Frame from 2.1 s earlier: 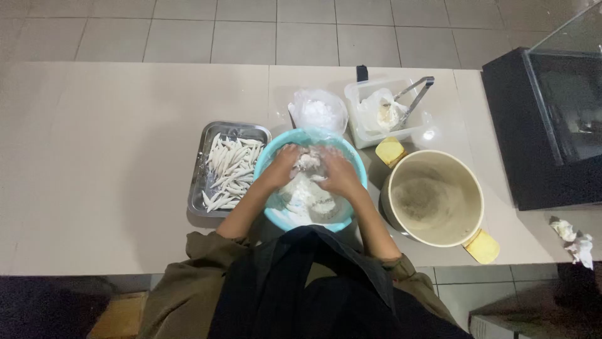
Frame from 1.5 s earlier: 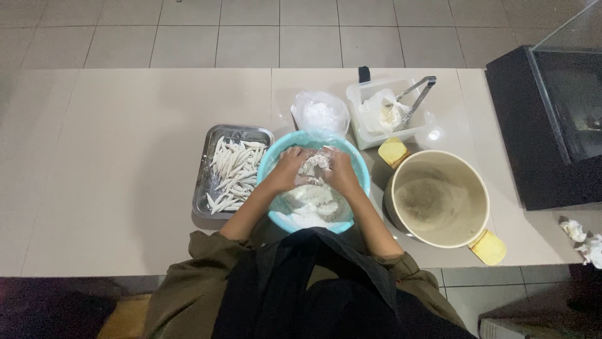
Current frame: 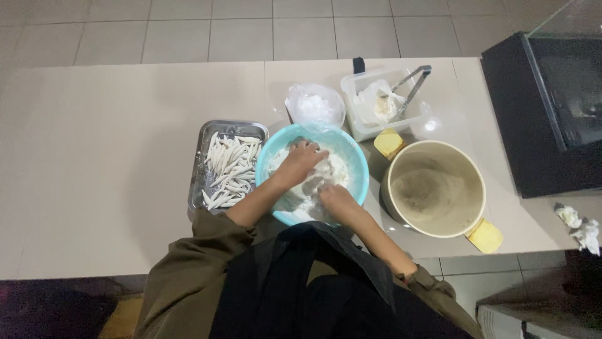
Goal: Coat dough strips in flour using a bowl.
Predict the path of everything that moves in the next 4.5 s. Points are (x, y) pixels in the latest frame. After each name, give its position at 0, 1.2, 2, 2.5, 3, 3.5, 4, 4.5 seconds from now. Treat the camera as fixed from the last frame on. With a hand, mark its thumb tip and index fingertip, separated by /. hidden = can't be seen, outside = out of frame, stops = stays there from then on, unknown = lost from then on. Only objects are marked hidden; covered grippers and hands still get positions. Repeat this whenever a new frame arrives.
left hand: (313, 167)/(328, 154) (307, 159)/(319, 141) (306, 153)/(320, 139) stops
right hand: (324, 206)/(322, 204) (320, 210)/(324, 200) (321, 214)/(319, 207) (314, 203)/(316, 198) (327, 215)/(312, 210) (314, 211)/(302, 198) (310, 215)/(300, 192) (310, 214)/(310, 204)

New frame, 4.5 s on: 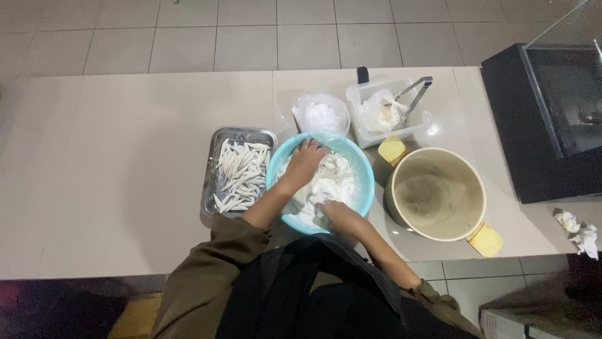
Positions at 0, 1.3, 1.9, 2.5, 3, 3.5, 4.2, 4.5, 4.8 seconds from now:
right hand: (317, 220)/(317, 210) (325, 220)/(333, 214) (330, 202)/(338, 187) (321, 224)/(324, 214) (310, 214)/(319, 201) (326, 230)/(317, 220) (323, 224)/(329, 217) (322, 213)/(326, 210) (310, 207)/(315, 202)

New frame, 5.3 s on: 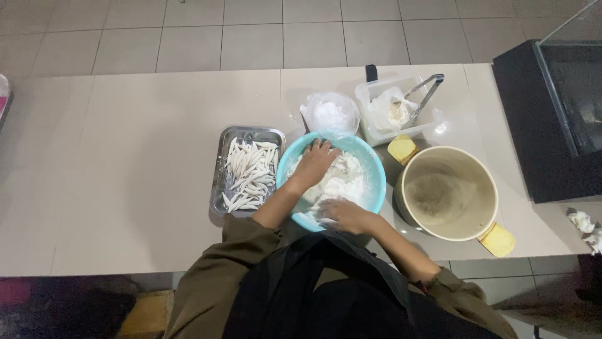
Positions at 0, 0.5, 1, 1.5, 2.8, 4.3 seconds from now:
left hand: (327, 160)/(339, 151) (327, 161)/(340, 151) (324, 161)/(338, 149) (325, 161)/(339, 149) (326, 161)/(339, 151) (322, 187)/(336, 163)
right hand: (329, 231)/(316, 219) (341, 216)/(343, 204) (332, 215)/(340, 211) (334, 214)/(334, 204) (328, 216)/(333, 204) (344, 174)/(354, 152)

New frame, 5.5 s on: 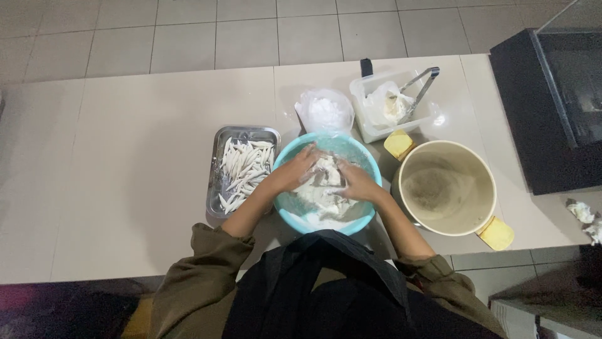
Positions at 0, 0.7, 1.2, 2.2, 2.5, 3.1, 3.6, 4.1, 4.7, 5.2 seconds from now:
large white dough mass: (325, 185) (327, 183) (325, 187) (327, 181) (328, 180) (330, 185) (330, 189) (298, 168) stops
small white dough ball: hidden hidden hidden hidden hidden hidden (349, 164) (341, 160) (323, 168) (324, 173)
left hand: (322, 177)/(326, 151) (314, 170)/(323, 153) (301, 191)/(323, 166) (327, 194)/(327, 148) (316, 174)/(324, 151) (325, 181)/(337, 153) (327, 166)/(331, 147) (322, 141)/(343, 137) (299, 141)/(318, 146) (294, 151)/(313, 136)
right hand: (329, 195)/(332, 154) (339, 176)/(335, 158) (349, 193)/(330, 166) (332, 193)/(335, 165) (329, 187)/(340, 148) (339, 174)/(335, 155) (346, 173)/(351, 163) (346, 176)/(350, 146) (332, 179)/(330, 156) (317, 173)/(319, 159)

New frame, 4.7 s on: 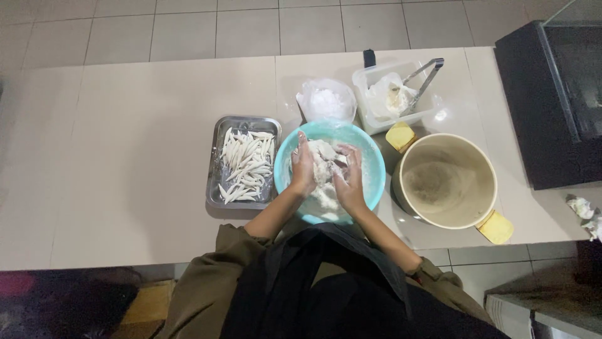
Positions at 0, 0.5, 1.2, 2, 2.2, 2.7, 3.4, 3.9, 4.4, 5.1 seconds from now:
small white dough ball: (325, 162) (325, 167) (328, 168) (335, 160) (339, 161) (327, 166) (334, 169) (340, 161) (324, 161) (322, 158)
left hand: (300, 134)/(320, 140) (295, 144)/(315, 129) (318, 152)/(330, 146) (314, 154)/(319, 132) (309, 154)/(320, 132) (308, 142)/(336, 141) (320, 155)/(332, 145) (326, 153)/(329, 140) (312, 141)/(334, 144) (324, 145)/(330, 146)
right hand: (333, 173)/(331, 150) (318, 167)/(320, 152) (327, 160)/(322, 145) (331, 158)/(328, 146) (331, 156)/(334, 153) (346, 156)/(339, 141) (354, 153)/(333, 144) (334, 155)/(332, 152) (383, 109)/(388, 95) (385, 107)/(387, 101)

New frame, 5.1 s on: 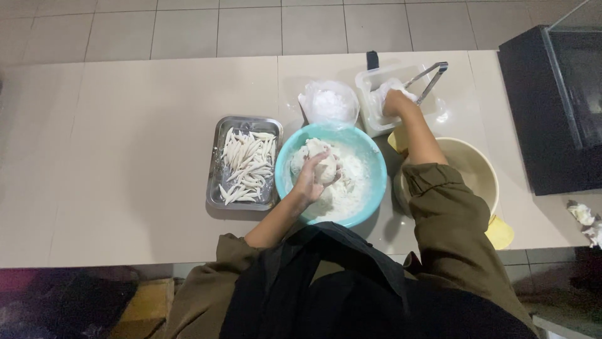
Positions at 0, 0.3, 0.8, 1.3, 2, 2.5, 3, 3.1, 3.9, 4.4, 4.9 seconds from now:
small white dough ball: (324, 166) (324, 165) (329, 160) (319, 162) (341, 157) (323, 166) (326, 166) (326, 164) (332, 164) (326, 166) (335, 171)
left hand: (326, 153)/(333, 154) (309, 146)/(328, 149) (309, 142)/(334, 141) (316, 145)/(331, 140) (310, 146)/(317, 134) (310, 146)/(330, 141) (320, 157)/(317, 148) (322, 156)/(317, 150) (335, 164)/(336, 149) (323, 164)/(322, 147) (342, 187)/(338, 158)
right hand: (387, 113)/(389, 107) (390, 102)/(387, 98) (378, 95)/(378, 94) (321, 162)/(317, 140) (335, 165)/(338, 147) (319, 173)/(320, 152) (325, 171)/(333, 149) (330, 167)/(331, 150) (335, 174)/(338, 151) (328, 181)/(334, 156) (336, 177)/(341, 155)

